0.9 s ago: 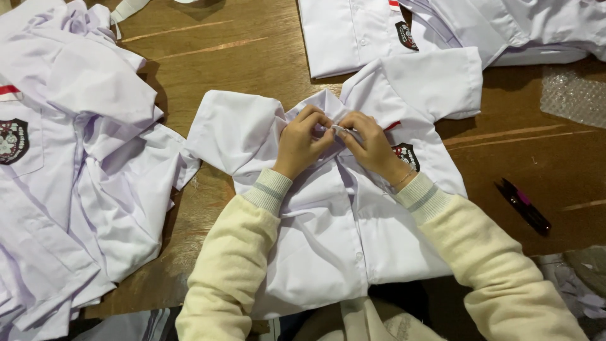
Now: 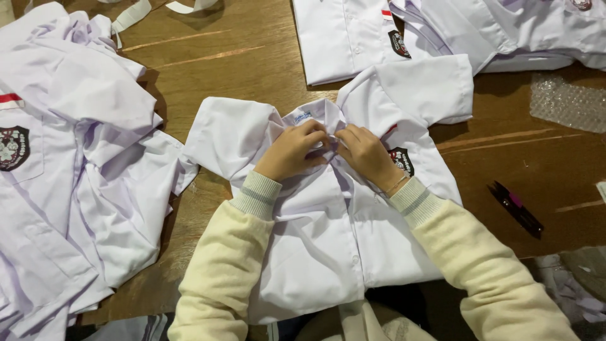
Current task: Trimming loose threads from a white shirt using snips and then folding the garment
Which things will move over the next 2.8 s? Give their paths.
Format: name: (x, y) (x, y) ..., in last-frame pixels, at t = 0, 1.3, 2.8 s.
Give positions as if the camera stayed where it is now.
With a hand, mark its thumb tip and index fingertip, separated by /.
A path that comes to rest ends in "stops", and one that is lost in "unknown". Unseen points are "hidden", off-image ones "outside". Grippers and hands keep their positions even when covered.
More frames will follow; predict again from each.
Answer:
left hand: (330, 162)/(324, 147) (327, 148)/(314, 138) (326, 147)/(323, 142)

